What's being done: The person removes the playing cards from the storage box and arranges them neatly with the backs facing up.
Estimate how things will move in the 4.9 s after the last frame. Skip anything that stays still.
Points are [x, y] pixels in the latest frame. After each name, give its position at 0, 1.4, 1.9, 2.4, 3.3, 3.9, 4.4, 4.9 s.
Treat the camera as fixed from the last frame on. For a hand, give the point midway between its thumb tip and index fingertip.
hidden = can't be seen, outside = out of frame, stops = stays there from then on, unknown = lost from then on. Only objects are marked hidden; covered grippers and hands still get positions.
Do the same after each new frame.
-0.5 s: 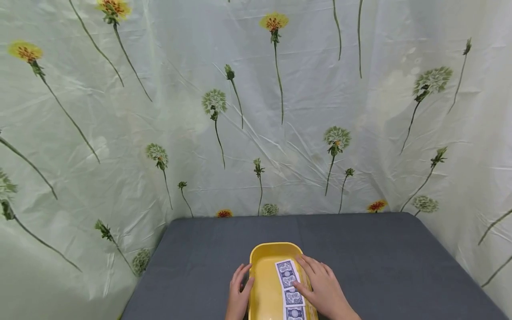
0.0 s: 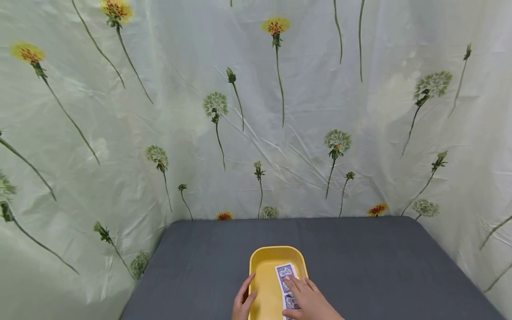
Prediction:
blue-backed playing card: hidden [283, 285] [280, 286] [278, 288] [274, 288] [277, 294] [274, 291] [312, 258]

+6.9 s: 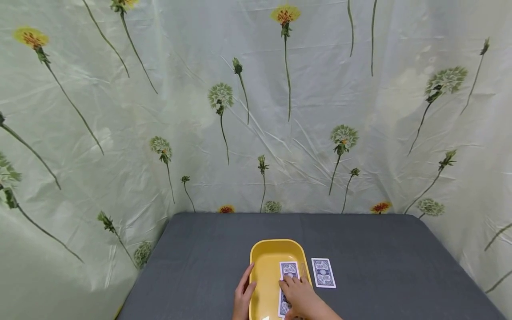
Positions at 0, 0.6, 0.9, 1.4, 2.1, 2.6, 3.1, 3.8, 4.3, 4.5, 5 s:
blue-backed playing card: [288, 300] [287, 302] [285, 302] [299, 268] [345, 271] [347, 273] stops
right hand: [281, 306] [277, 312] [273, 308] [290, 272] [339, 275] [342, 278] [316, 270] [277, 305] [276, 313] stops

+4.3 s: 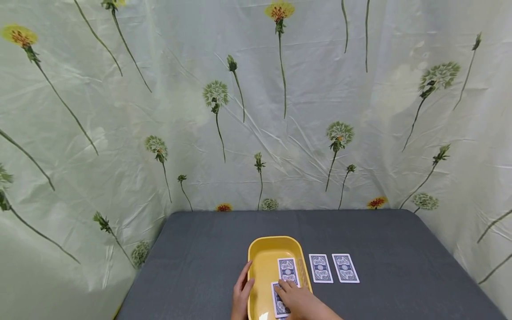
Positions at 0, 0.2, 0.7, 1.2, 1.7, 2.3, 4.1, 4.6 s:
blue-backed playing card: [283, 300] [283, 301] [283, 301] [284, 303] [285, 292] [344, 257] hidden [369, 267]
right hand: [274, 309] [272, 310] [273, 309] [270, 312] [273, 297] [335, 263] [341, 263] [287, 273]

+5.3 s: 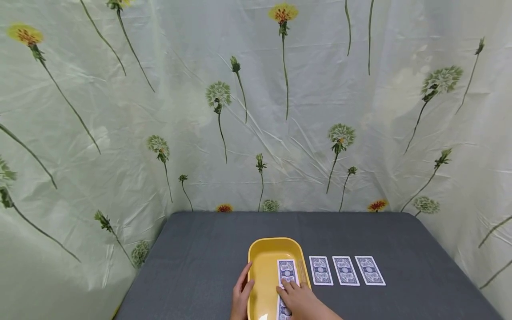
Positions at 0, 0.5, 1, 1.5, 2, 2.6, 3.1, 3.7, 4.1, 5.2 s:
blue-backed playing card: [288, 308] [286, 309] [286, 310] [287, 308] [286, 307] [286, 308] [285, 308] [286, 308] [289, 291] hidden
right hand: [276, 308] [272, 313] [277, 314] [273, 316] [275, 315] [272, 315] [269, 313] [270, 317] [277, 296] unknown

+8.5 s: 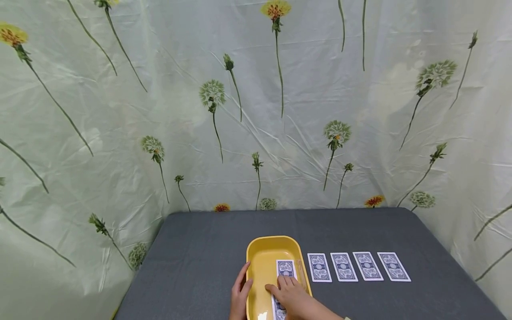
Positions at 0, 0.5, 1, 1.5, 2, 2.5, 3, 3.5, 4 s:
blue-backed playing card: [284, 306] [284, 306] [285, 305] [283, 307] [284, 306] [285, 306] [284, 306] [284, 303] [318, 268]
right hand: [269, 310] [269, 310] [272, 309] [266, 313] [269, 313] [272, 311] [269, 311] [268, 309] [308, 272]

